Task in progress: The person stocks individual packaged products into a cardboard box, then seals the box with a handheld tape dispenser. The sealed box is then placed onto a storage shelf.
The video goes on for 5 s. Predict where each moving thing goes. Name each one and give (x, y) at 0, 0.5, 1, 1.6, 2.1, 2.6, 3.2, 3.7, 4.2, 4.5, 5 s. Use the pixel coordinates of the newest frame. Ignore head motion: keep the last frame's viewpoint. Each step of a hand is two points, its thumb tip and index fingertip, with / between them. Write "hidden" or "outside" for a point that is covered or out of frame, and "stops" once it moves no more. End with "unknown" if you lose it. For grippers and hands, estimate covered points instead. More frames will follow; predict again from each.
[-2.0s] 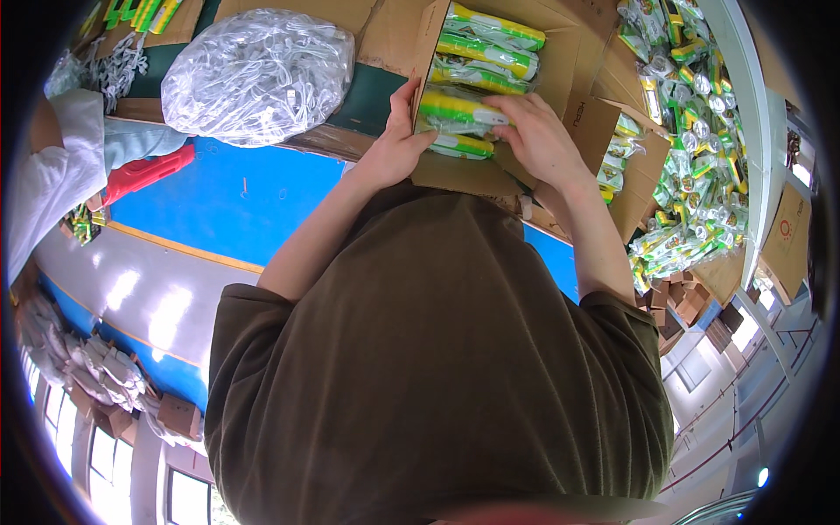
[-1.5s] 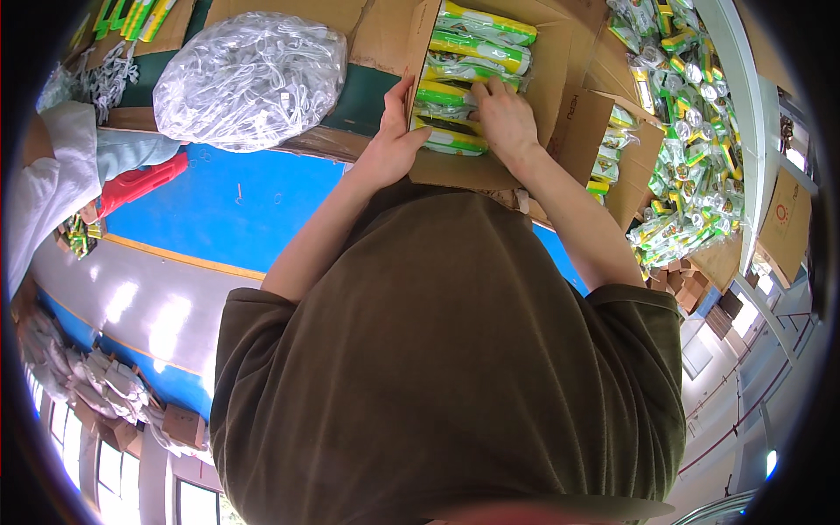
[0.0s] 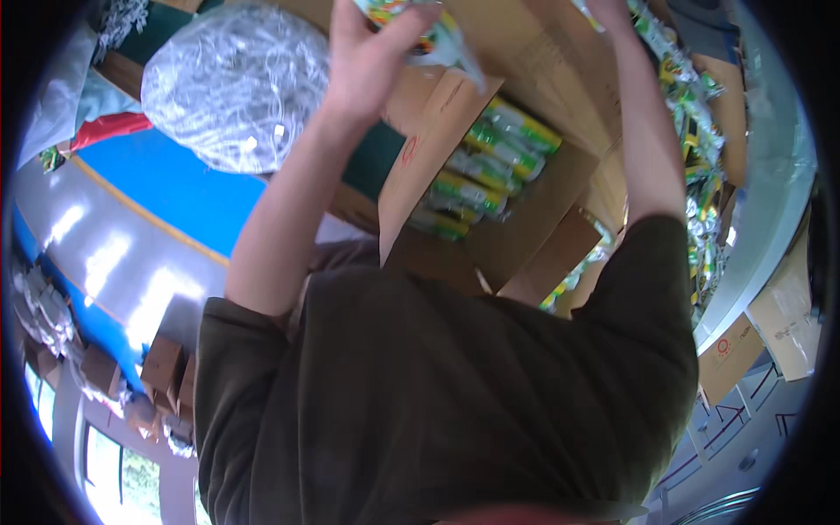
cardboard box: (483, 184) (483, 184) (483, 184) (483, 184) (483, 184) (483, 184) (483, 184) (476, 198) (476, 198) (476, 205) (473, 209)
bagged green and yellow flashlight: (417, 26) (349, 206) (501, 253) (452, 196) (453, 202) (451, 199) (453, 227) stops
bagged green and yellow flashlight: (588, 13) (618, 96) (553, 270) (525, 277) (522, 264) (519, 259) (519, 255) (429, 215) stops
left hand: (423, 19)/(415, 3) (387, 282)/(369, 201) (464, 254)/(493, 214) (428, 195)/(445, 173) (425, 197)/(446, 185) (424, 193)/(451, 178) (437, 206)/(466, 187) (413, 259)/(400, 172) (416, 266)/(399, 185) (418, 265)/(401, 188) (422, 275)/(398, 189)
right hand: outside (624, 67)/(627, 65) (552, 301)/(558, 280) (522, 317)/(536, 294) (517, 304)/(528, 284) (513, 296)/(525, 274) (530, 305)/(558, 259) (448, 259)/(444, 224) (465, 261)/(466, 241) (475, 249)/(475, 237) (466, 245)/(470, 234)

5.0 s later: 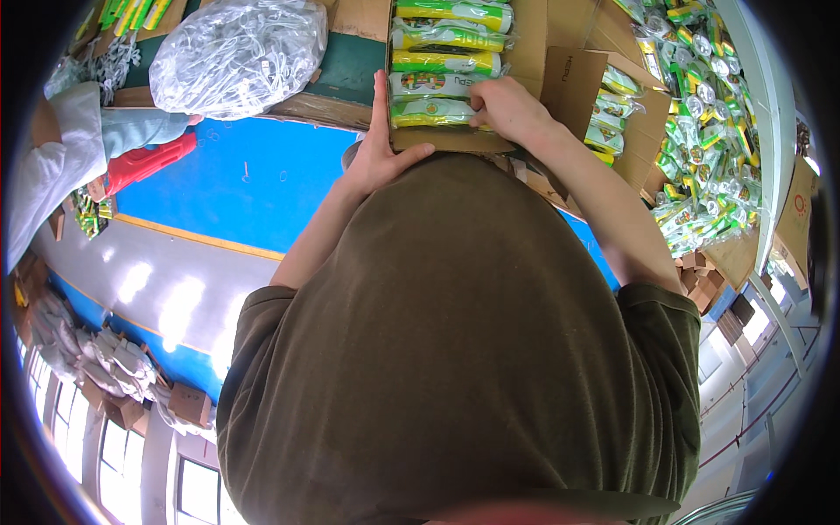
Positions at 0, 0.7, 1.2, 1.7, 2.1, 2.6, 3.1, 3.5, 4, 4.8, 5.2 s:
cardboard box: (462, 72) (460, 76) (458, 79) (458, 77) (466, 83) (466, 77) (449, 58) (465, 46) (454, 60) (442, 89) (437, 95)
bagged green and yellow flashlight: (440, 113) (428, 117) (427, 117) (438, 117) (426, 114) (430, 118) (469, 109) (469, 109) (469, 109) hidden hidden
left hand: (432, 149)/(379, 75) (435, 149)/(374, 78) (433, 147)/(375, 81) (432, 148)/(378, 87) (438, 149)/(401, 85) (430, 151)/(382, 94) (373, 79)/(372, 45) (378, 54)/(388, 32) (430, 2)/outside (410, 49)/outside (441, 66)/(445, 39)
right hand: (479, 120)/(479, 108) (432, 124)/(454, 111) (438, 119)/(453, 108) (479, 122)/(486, 111) (407, 131)/(447, 142) (404, 92)/(445, 123) (549, 61)/(547, 57) (553, 70)/(537, 51) (517, 109)/(524, 104) (491, 92)/(519, 84) (489, 90)/(511, 85)

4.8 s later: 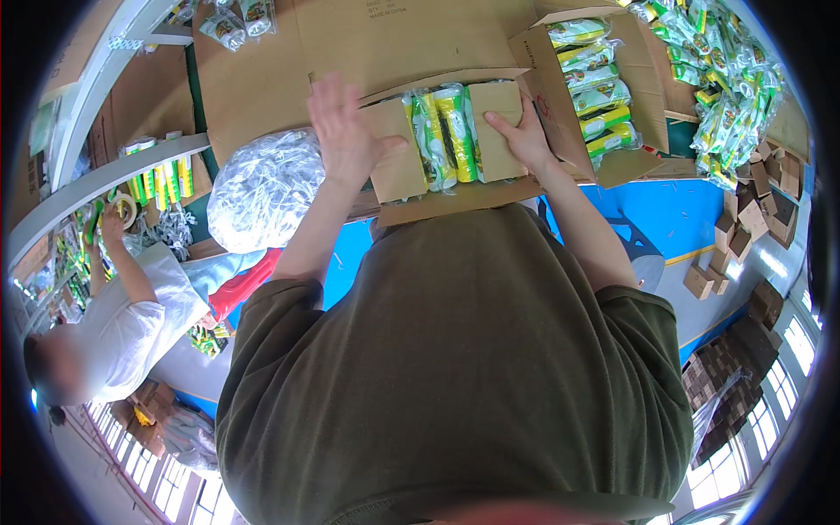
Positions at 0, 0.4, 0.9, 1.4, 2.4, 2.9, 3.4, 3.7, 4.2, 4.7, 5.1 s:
cardboard box: (593, 94) (593, 94) (590, 92) hidden hidden hidden hidden hidden outside stops
red tape dispenser: hidden hidden (638, 139) (638, 139) (638, 139) (638, 139) (638, 139) (638, 139) (638, 139) (642, 151) (492, 151)
left hand: (396, 126)/(343, 80) (431, 122)/(419, 98) (454, 120)/(436, 87) (455, 114)/(435, 81) (465, 172)/(431, 100) (448, 122)/(421, 84) (436, 129)/(427, 105) (427, 114)/(418, 91) (437, 112)/(421, 89) (429, 119)/(420, 94) (442, 108)/(434, 88)
right hand: (486, 117)/(509, 91) (485, 115)/(505, 95) (661, 172)/(634, 151) (513, 171)/(522, 144) (467, 112)/(473, 94) (457, 88)/(468, 73) (467, 119)/(473, 94) (456, 118)/(468, 85) (592, 126)/(606, 105) (637, 159)/(639, 146) (495, 156)/(501, 143)

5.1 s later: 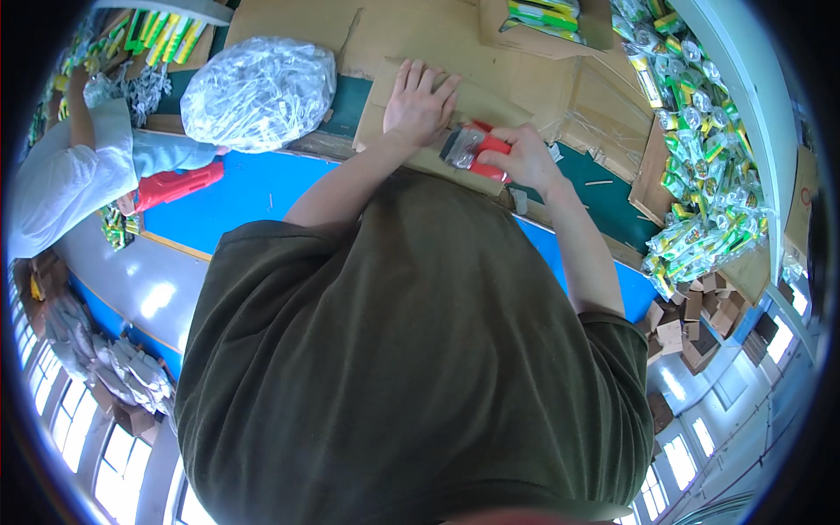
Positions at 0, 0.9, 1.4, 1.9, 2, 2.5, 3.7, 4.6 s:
cardboard box: (444, 129) (451, 137) (451, 137) (451, 137) (451, 137) (449, 145) (441, 131) (441, 129)
red tape dispenser: (480, 152) (474, 141) (461, 143) (467, 143) (461, 142) (555, 186) (575, 170) (575, 170)
left hand: (454, 97)/(457, 77) (354, 81)/(360, 87) (375, 92)/(379, 98) (427, 54)/(427, 45) (486, 60)/(482, 59) (512, 106)/(499, 103) (484, 111)/(482, 80) (369, 92)/(372, 92)
right hand: (480, 158)/(490, 150) (464, 143)/(485, 151) (447, 140)/(485, 158) (453, 143)/(490, 155) (453, 146)/(489, 158) (547, 184)/(570, 197) (502, 121)/(537, 103) (480, 197)/(483, 187)

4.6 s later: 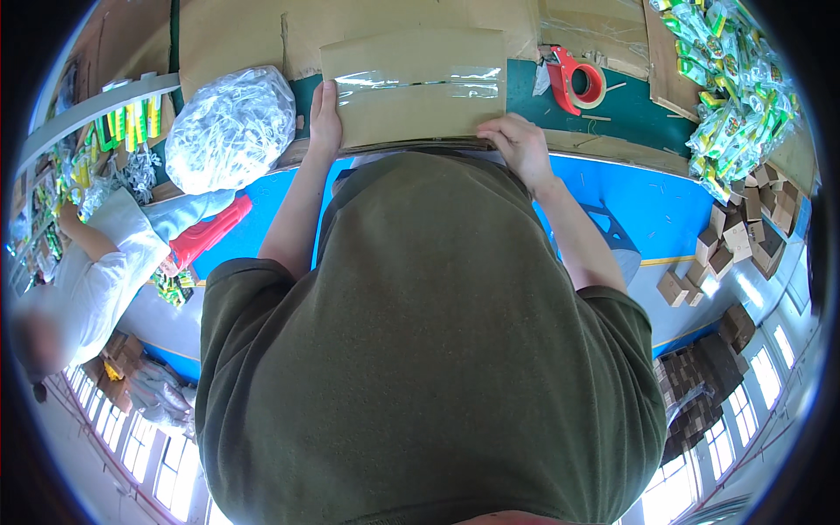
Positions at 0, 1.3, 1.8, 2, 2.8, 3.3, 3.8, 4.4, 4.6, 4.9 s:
left hand: (326, 82)/(335, 80) outside outside outside unknown
right hand: (480, 142)/(479, 130) outside (477, 76)/(484, 68) (481, 80)/(483, 77) (754, 228)/(731, 128) unknown

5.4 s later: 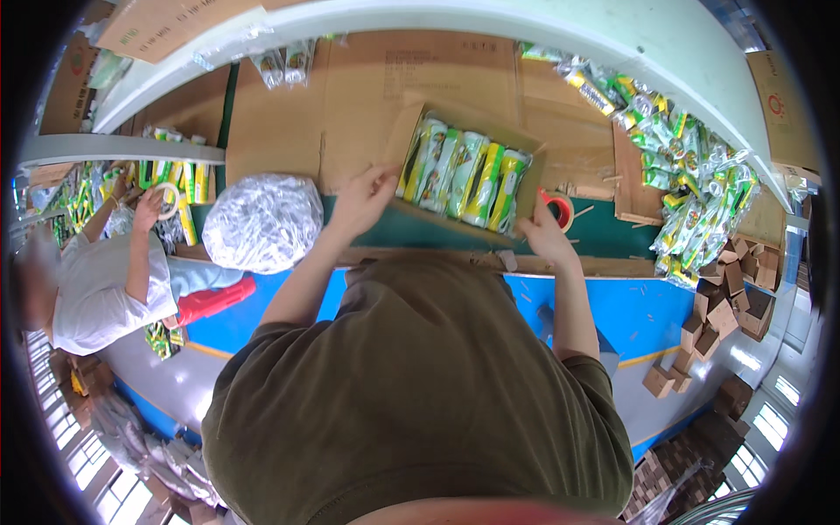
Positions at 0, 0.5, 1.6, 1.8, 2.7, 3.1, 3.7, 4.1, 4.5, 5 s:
cardboard box: (462, 173) (438, 210) (434, 214) (434, 217) stops
left hand: (384, 174)/(381, 161) (403, 193)/(373, 163) (384, 180)/(380, 161) (422, 171)/(412, 159) (426, 233)/(423, 181) (423, 243)/(434, 209) (421, 236)/(412, 187) (397, 245)/(373, 213) (427, 169)/(412, 155) (421, 188)/(405, 187)
right hand: (522, 210)/(523, 184) (483, 194)/(503, 174) (482, 193)/(488, 169) (488, 198)/(485, 172) (459, 182)/(470, 181) (461, 185)/(469, 179) (437, 199)/(451, 173) (433, 203)/(454, 170) (440, 204)/(454, 172) (441, 213)/(457, 179)

